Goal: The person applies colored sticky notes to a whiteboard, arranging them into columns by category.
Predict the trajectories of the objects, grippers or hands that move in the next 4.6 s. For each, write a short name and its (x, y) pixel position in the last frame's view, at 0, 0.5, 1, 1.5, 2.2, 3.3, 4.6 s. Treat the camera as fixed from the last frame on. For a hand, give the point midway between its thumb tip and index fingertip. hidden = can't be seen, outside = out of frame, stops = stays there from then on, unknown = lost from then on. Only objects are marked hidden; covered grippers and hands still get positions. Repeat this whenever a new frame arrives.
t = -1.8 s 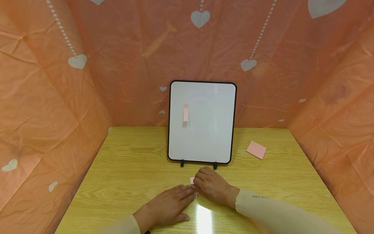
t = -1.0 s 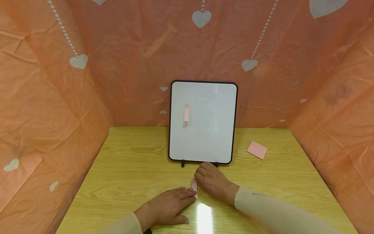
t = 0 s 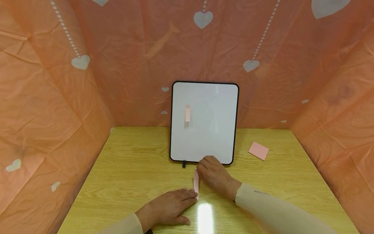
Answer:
narrow pink sticky note strip: (196, 175) (193, 143) (189, 134) stops
right hand: (196, 170) (194, 146) (189, 136) (187, 133) (186, 134) (186, 135) (186, 137)

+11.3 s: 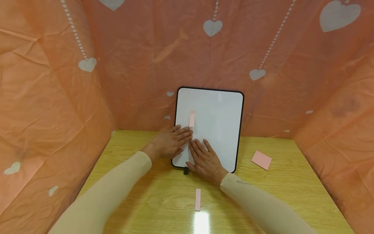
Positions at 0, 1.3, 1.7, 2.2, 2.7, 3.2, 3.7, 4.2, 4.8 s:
left hand: (185, 143) (182, 145) (188, 145) (182, 143) (188, 144) (185, 145) (185, 156) (191, 176) (202, 207)

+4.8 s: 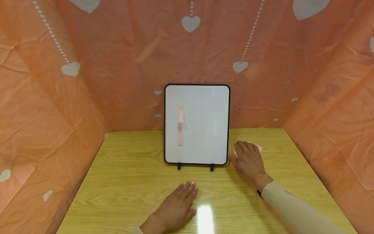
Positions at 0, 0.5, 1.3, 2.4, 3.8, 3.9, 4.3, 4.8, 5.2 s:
narrow pink sticky note pad: (192, 192) (192, 192) hidden (158, 184) (160, 185) (161, 185) (163, 186) (162, 180) (162, 180)
square pink sticky note pad: (257, 148) (250, 149) (252, 150) (253, 156) (211, 184) (208, 183) (206, 185) stops
right hand: (231, 150) (247, 150) (249, 157) (249, 169) (214, 200) (211, 200) unknown

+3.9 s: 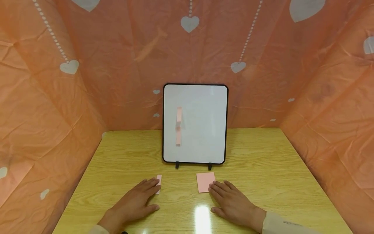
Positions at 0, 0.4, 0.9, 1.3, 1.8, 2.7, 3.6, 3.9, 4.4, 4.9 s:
left hand: (158, 196) (160, 196) (173, 192) (189, 193) (190, 195) (190, 196) unknown

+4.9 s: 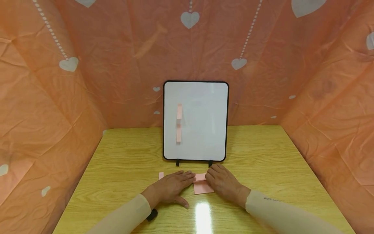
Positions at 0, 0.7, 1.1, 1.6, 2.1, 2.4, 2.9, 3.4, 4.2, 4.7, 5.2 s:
left hand: (191, 193) (191, 191) (185, 192) (191, 204) stops

